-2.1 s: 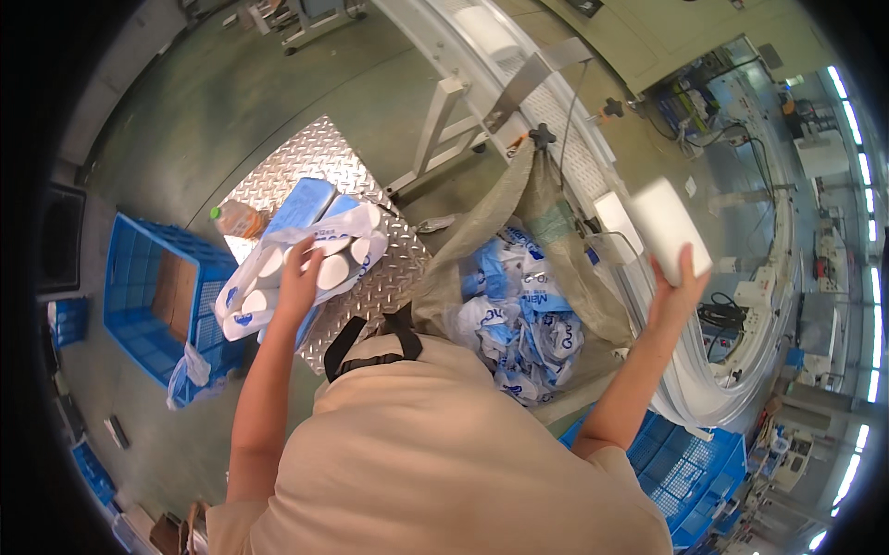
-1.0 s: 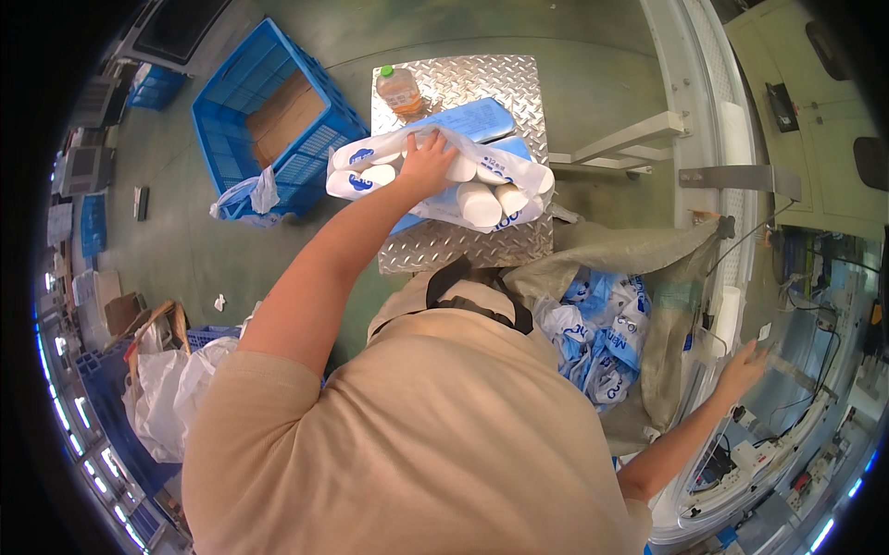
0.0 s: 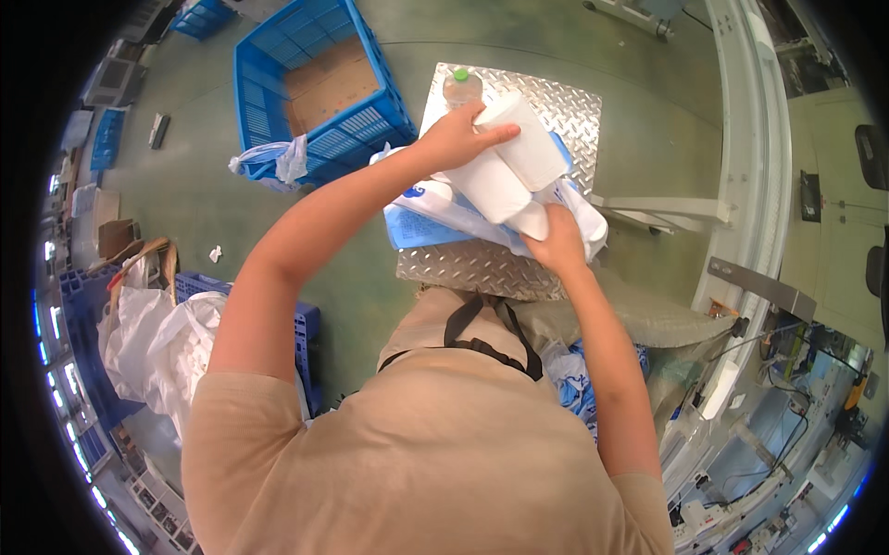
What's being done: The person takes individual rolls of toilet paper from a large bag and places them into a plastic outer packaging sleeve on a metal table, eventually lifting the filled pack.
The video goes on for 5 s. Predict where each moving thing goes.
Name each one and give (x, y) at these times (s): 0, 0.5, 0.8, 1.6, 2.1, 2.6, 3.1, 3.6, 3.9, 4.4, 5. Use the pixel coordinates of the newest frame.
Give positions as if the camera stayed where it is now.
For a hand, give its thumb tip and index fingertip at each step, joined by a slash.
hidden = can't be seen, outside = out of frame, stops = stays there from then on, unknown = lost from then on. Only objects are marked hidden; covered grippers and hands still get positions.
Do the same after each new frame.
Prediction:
opened blue and white plastic wrapper: (479, 208) (479, 208) (479, 208) (479, 208) (479, 208) (479, 208) (471, 218) (469, 214) (461, 216) (458, 197) (475, 204)
white toilet paper roll: (528, 219) (588, 226) (744, 375) (719, 393) (719, 393) hidden hidden hidden hidden hidden hidden
white toilet paper roll: (522, 139) (474, 151) (470, 148) (498, 180) (764, 386) (727, 395) hidden hidden hidden hidden hidden
white toilet paper roll: (486, 183) (463, 189) (442, 179) (468, 212) (462, 204) (469, 202) (755, 371) (712, 384) (712, 384) hidden hidden
left hand: (517, 136)/(494, 125) (438, 148)/(460, 161) (434, 146)/(460, 160) (466, 170)/(465, 167) (454, 159)/(465, 164) (456, 163)/(465, 165) (454, 181)/(454, 161) (447, 199)/(458, 175) (443, 211)/(462, 173) (458, 205)/(476, 181) (441, 194)/(457, 174)
right hand: (529, 232)/(547, 209) (611, 250)/(620, 241) (741, 400)/(741, 394) (515, 180)/(533, 166) (770, 397)/(759, 393) (589, 245)/(613, 224) (750, 391)/(750, 390) (739, 392)/(725, 403) (754, 371)/(737, 373) (459, 261)/(463, 251) (576, 220)/(604, 203)

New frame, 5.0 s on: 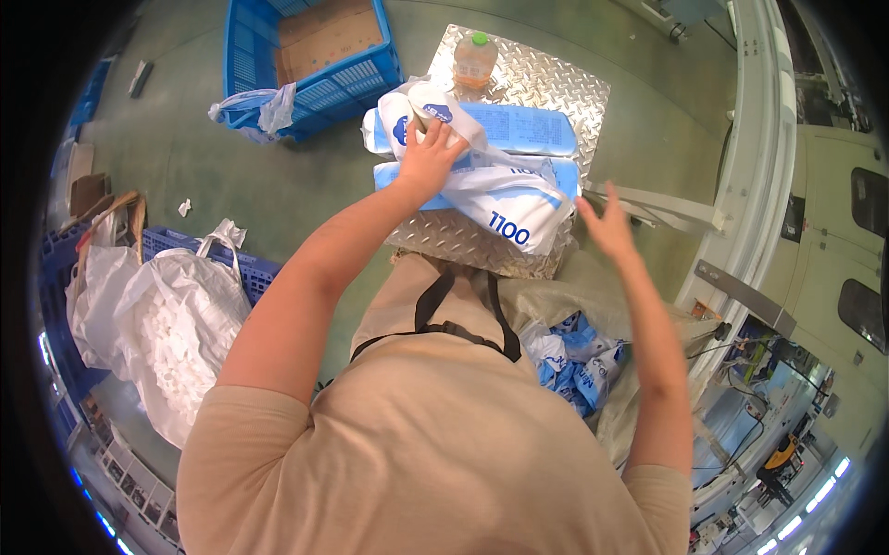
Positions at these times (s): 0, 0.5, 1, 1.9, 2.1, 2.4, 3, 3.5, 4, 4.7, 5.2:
opened blue and white plastic wrapper: (475, 173) (461, 185) (461, 190) (492, 171) (492, 171) (492, 171) (492, 171) (492, 171) (492, 171) (492, 171) (485, 160)
white toilet paper roll: hidden hidden hidden (515, 151) (514, 154) (527, 148) (432, 142) (473, 146) (537, 186) (630, 310) (713, 344)
pair of white toilet paper rolls: hidden hidden hidden (531, 181) (540, 183) (535, 195) (560, 135) (748, 339) (730, 354) (796, 273) (796, 273)
left hand: (441, 159)/(461, 140) (500, 224)/(498, 188) (498, 223)/(495, 210) (512, 154)/(531, 119) (507, 159)/(526, 130) (491, 174)/(517, 155) (382, 142)/(409, 146) (441, 133)/(451, 141) (515, 163)/(511, 170) (618, 281)/(609, 260) (442, 125)/(402, 86)
right hand: (578, 204)/(605, 191) (528, 212)/(537, 210) (540, 220)/(541, 219) (518, 201)/(546, 159) (524, 211)/(540, 170) (536, 217)/(534, 180) (588, 146)/(588, 137) (746, 390)/(748, 361) (734, 379)/(725, 369) (654, 340)/(686, 304) (722, 365)/(717, 368)

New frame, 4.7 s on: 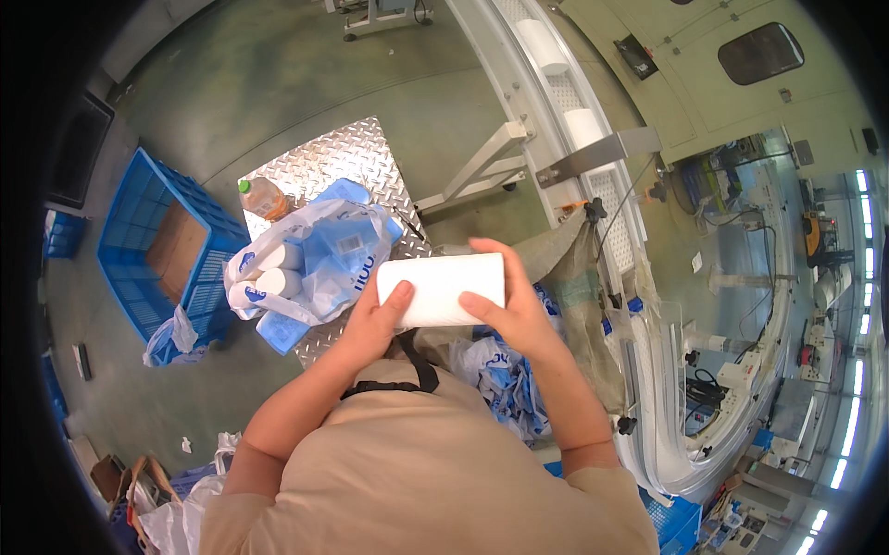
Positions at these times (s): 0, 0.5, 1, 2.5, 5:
opened blue and white plastic wrapper: (317, 261) (320, 261) (323, 260) (313, 249) (458, 317)
white toilet paper roll: (440, 290) (621, 220) hidden hidden hidden
pair of white toilet paper rolls: (278, 269) (278, 269) (278, 269) (635, 207) hidden
left hand: (402, 281)/(405, 266) (264, 270)/(222, 267) (254, 281)/(244, 283) (266, 305)/(253, 274) (397, 352)/(419, 347)
right hand: (476, 295)/(490, 235) (644, 229)/(647, 234) (312, 272)/(304, 243) (668, 230)/(654, 222) (437, 349)/(456, 284)

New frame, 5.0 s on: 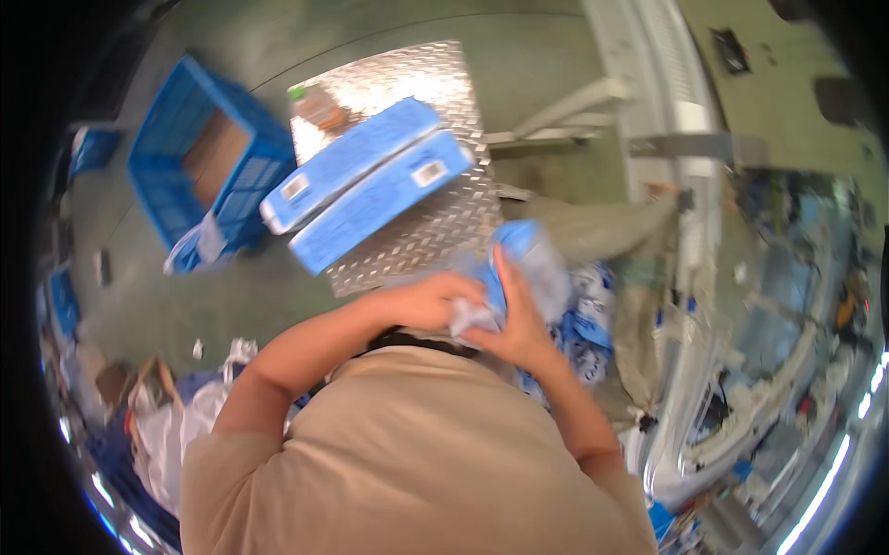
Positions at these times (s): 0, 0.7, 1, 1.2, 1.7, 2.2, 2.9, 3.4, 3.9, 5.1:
opened blue and white plastic wrapper: (511, 284) (538, 305) (542, 303) (528, 308) hidden hidden hidden hidden hidden hidden
Manhua toilet paper pack: (382, 201) (376, 210) (389, 237) (399, 266) (396, 198) (371, 173) (361, 172) (364, 161) (357, 239) (360, 184)
left hand: (439, 310)/(463, 309) (342, 265)/(330, 214) (359, 278)/(344, 229) (364, 287)/(360, 254) (308, 278)/(318, 224) (292, 322)/(295, 255) (286, 350)/(264, 261) (257, 305)/(269, 252) (240, 201)/(314, 165) (291, 244)/(285, 195)
right hand: (483, 316)/(519, 250) (521, 296)/(527, 291) (551, 300)/(557, 292) (541, 272)/(539, 263) (440, 172)/(415, 160) (400, 153)/(393, 138) (393, 200)/(396, 147) (382, 196)/(395, 137) (424, 241)/(343, 244) (389, 246)/(397, 199)

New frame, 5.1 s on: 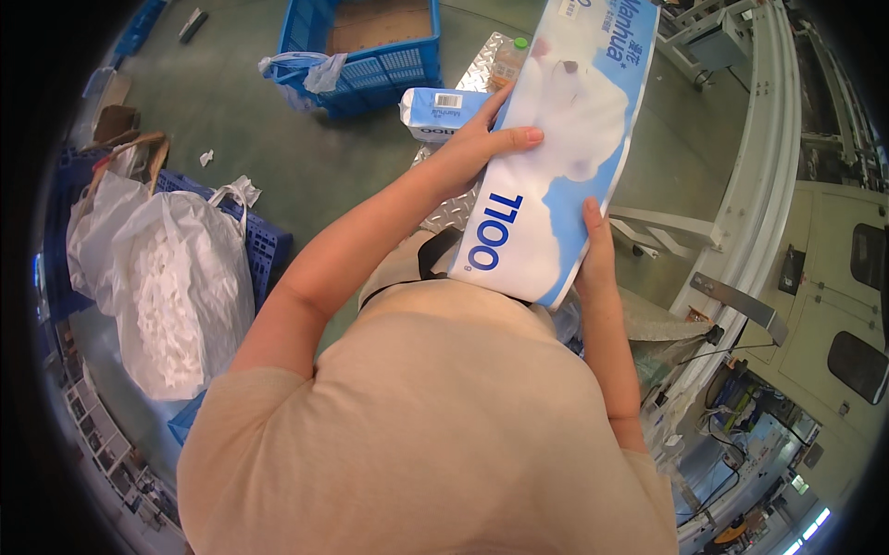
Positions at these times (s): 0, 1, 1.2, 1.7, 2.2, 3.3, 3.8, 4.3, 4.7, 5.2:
Manhua toilet paper pack: (563, 146) (550, 125) (537, 113) (489, 206) (490, 223) (485, 217) (488, 212) (474, 206) (520, 205) (520, 205)
white toilet paper roll: hidden hidden hidden hidden hidden (497, 233) (497, 225) (503, 218) (572, 217) (630, 272)
white toilet paper roll: hidden hidden hidden hidden hidden (516, 222) (517, 214) (526, 211) (578, 191) (560, 129)
left hand: (540, 132)/(530, 98) (483, 102)/(528, 111) (485, 140)/(511, 127) (462, 230)/(465, 225) (468, 233)/(479, 218) (434, 242)/(436, 237) (459, 219)/(483, 196) (472, 216)/(485, 191) (554, 159)/(564, 175) (583, 131)/(633, 168)
right hand: (580, 203)/(584, 180) (543, 218)/(621, 165) (547, 211)/(617, 148) (519, 242)/(522, 194) (508, 229)/(502, 198) (533, 182)/(534, 173) (492, 242)/(507, 197) (507, 241)/(543, 197) (585, 246)/(625, 209) (606, 331)/(636, 342)

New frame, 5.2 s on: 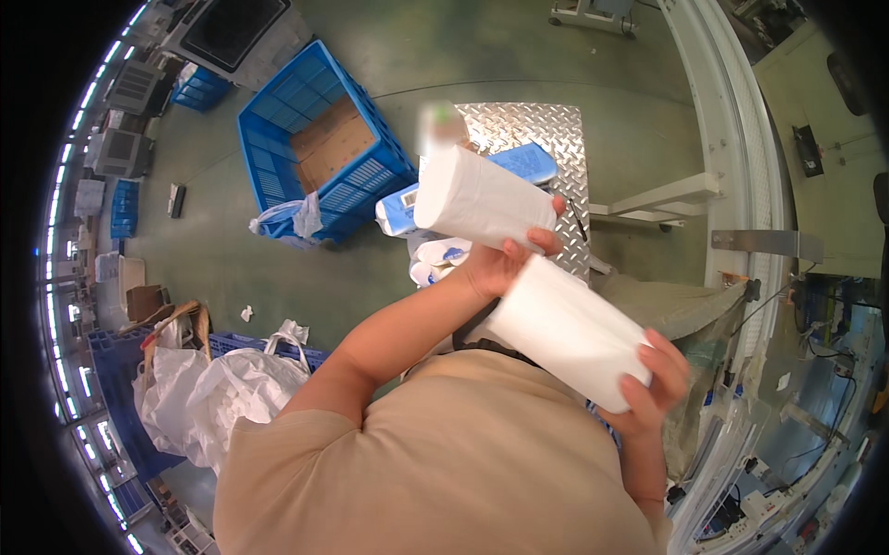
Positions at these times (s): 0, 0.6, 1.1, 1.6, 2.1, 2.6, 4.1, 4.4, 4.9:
white toilet paper roll: (572, 330) (775, 320) (789, 232) hidden hidden hidden hidden hidden hidden
white toilet paper roll: (486, 201) (522, 240) (631, 305) (762, 309) hidden hidden hidden hidden hidden
pair of white toilet paper rolls: (540, 293) (540, 293) (540, 293) (540, 293) (536, 293) (561, 273) (773, 334) (762, 316) hidden
pair of white toilet paper rolls: (491, 266) (491, 266) (491, 266) (491, 266) (492, 265) (454, 246) (536, 244) (570, 251) (592, 293)
left hand: (503, 192)/(562, 201) (528, 228)/(570, 246) (604, 260)/(613, 254) (477, 294)/(485, 267) (490, 287)/(515, 257) (435, 248)/(430, 234) (487, 236)/(549, 243) (505, 246)/(551, 246) (562, 274)/(569, 252)
right hand: (601, 372)/(620, 380) (785, 336)/(772, 337) (673, 332)/(705, 292) (767, 320)/(778, 326) (538, 313)/(530, 276) (567, 312)/(579, 276) (792, 366)/(787, 353) (783, 344)/(777, 349) (598, 337)/(637, 270)

